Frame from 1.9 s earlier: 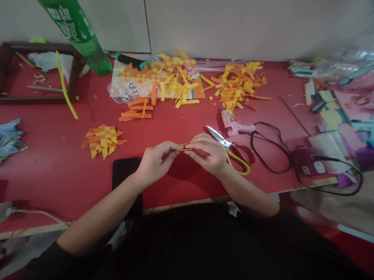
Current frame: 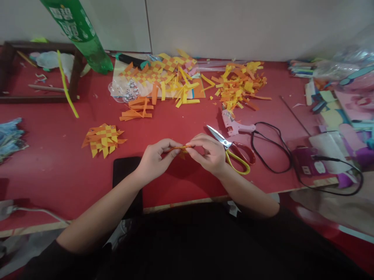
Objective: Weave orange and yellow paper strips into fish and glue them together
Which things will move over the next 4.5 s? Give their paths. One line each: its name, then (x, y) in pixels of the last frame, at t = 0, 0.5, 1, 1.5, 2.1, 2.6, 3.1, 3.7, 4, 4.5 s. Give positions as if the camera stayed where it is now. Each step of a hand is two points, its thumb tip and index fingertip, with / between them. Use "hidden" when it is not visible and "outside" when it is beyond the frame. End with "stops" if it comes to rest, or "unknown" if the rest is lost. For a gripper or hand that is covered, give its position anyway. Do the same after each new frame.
left hand: (179, 150)/(181, 149) (179, 150)/(181, 149) (176, 149)/(180, 148) (179, 150)/(181, 151) (182, 152)/(182, 152) (180, 147)/(177, 150) (182, 152)/(175, 144) (177, 151)/(177, 145) stops
right hand: (188, 148)/(186, 148) (188, 149)/(186, 148) (188, 149)/(189, 146) (188, 150)/(187, 151) (186, 152)/(187, 153) (183, 154)/(184, 150) (186, 144)/(188, 144) (187, 151)/(188, 149) stops

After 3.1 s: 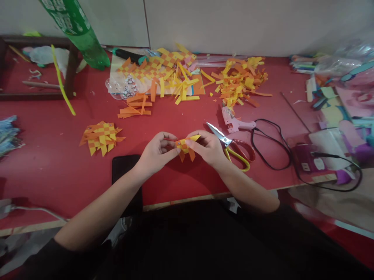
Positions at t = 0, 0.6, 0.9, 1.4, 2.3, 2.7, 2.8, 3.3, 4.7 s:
orange and yellow woven paper fish: (186, 147) (184, 144) (184, 145) (184, 145) (186, 143) (184, 139) (184, 139) (183, 137) (182, 141)
orange and yellow woven paper fish: (105, 132) (105, 132) (105, 132) (105, 132) (105, 132) (105, 132) (105, 132) (105, 132) (109, 139)
left hand: (182, 150)/(174, 141) (177, 149)/(176, 142) (177, 148)/(177, 144) (176, 149)/(177, 143) (181, 143)/(178, 142) (177, 137)/(175, 139) (177, 137)/(176, 141) (180, 138)/(177, 143) (112, 125)/(108, 119)
right hand: (185, 141)/(187, 141) (187, 148)/(188, 146) (188, 146)/(193, 146) (186, 148)/(189, 148) (191, 137)/(198, 129) (190, 136)/(196, 129) (190, 135)/(196, 129) (188, 139)/(193, 128) (227, 124)/(224, 116)

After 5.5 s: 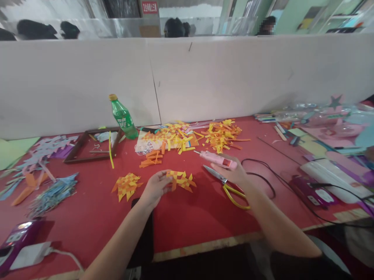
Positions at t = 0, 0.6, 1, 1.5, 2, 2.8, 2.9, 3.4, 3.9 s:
pink hot glue gun: (219, 160) (211, 181) (204, 183) (202, 183) (201, 184) (201, 185) (201, 185) (203, 183) (201, 187)
left hand: (171, 175)/(172, 172) (175, 173)/(172, 176) (176, 173)/(170, 175) (177, 177)/(174, 173) (177, 178)/(175, 178) stops
right hand: (214, 167)/(209, 162) (209, 180)/(207, 177) (205, 182)/(202, 181) (204, 183)/(203, 183) (203, 183)/(203, 185) (204, 185)/(205, 187) (204, 184)/(205, 187) (205, 183)/(203, 182) (204, 186)/(204, 186)

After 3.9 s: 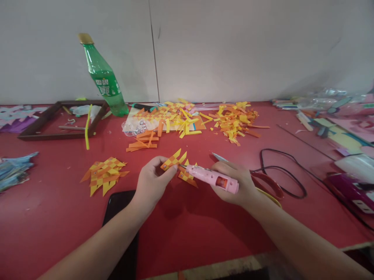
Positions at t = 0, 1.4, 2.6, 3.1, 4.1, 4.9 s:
orange and yellow woven paper fish: (187, 176) (187, 176) (201, 168) (198, 172) (199, 174) (199, 175)
orange and yellow woven paper fish: (172, 163) (167, 159) (173, 162) (177, 167) (181, 171) (181, 173)
pink hot glue gun: (212, 178) (228, 154) (230, 157) stops
left hand: (177, 165)/(173, 168) (173, 161)/(167, 165) (180, 163)/(176, 163) (187, 171)/(182, 170) (189, 177)/(187, 172) (191, 177)/(185, 172)
right hand: (214, 178)/(214, 178) (234, 160)/(233, 158) (200, 171)/(202, 163) (199, 174)/(203, 171) (195, 178)/(202, 177) (195, 181)/(201, 178)

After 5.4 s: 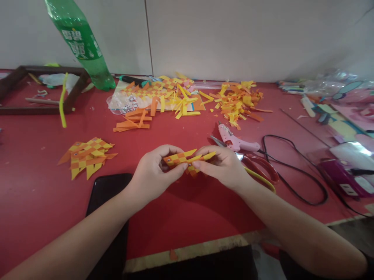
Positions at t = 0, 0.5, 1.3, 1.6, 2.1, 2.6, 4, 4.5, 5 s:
orange and yellow woven paper fish: (197, 162) (197, 164) (190, 157) (183, 153) (175, 140) (165, 136) stops
orange and yellow woven paper fish: (177, 159) (179, 156) (169, 145) (162, 143) (154, 131) (139, 134) stops
pink hot glue gun: (233, 140) (233, 140) (233, 140) (233, 140) (228, 139) (228, 161) (217, 160) (217, 161) (224, 155)
left hand: (189, 164)/(183, 157) (189, 165)/(180, 153) (186, 154)/(181, 146) (188, 158)/(180, 148) (174, 144)/(167, 141) (168, 138)/(164, 144) (169, 141)/(167, 143) stops
right hand: (192, 163)/(196, 162) (192, 163)/(197, 163) (195, 156)/(196, 158) (195, 156)/(195, 159) (244, 148)/(234, 139) (217, 162)/(215, 152) (216, 160)/(217, 160) (217, 161)/(218, 161) (225, 157)/(224, 160)

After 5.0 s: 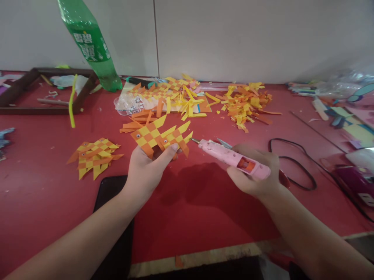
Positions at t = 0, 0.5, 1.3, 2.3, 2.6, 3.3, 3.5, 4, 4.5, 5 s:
orange and yellow woven paper fish: (175, 139) (177, 140) (169, 137) hidden hidden (175, 140) (176, 141) (183, 146) (187, 151) (187, 151)
orange and yellow woven paper fish: (148, 138) (150, 138) (144, 134) hidden hidden (154, 132) (153, 131) (161, 133) (165, 136) (167, 136)
orange and yellow woven paper fish: (97, 152) (97, 152) (97, 152) (86, 153) (124, 150) (213, 145) (211, 149) (209, 155) (204, 156) (211, 178)
pink hot glue gun: (233, 159) (227, 165) (246, 137) (262, 154) stops
right hand: (234, 161)/(233, 164) (228, 163)/(227, 166) (251, 149)/(242, 139) (105, 153)/(97, 152) (102, 131)/(103, 136) (219, 144)/(219, 141) (209, 148)/(221, 127) (203, 161)/(206, 153) (197, 163)/(212, 157) (201, 170)/(198, 174)

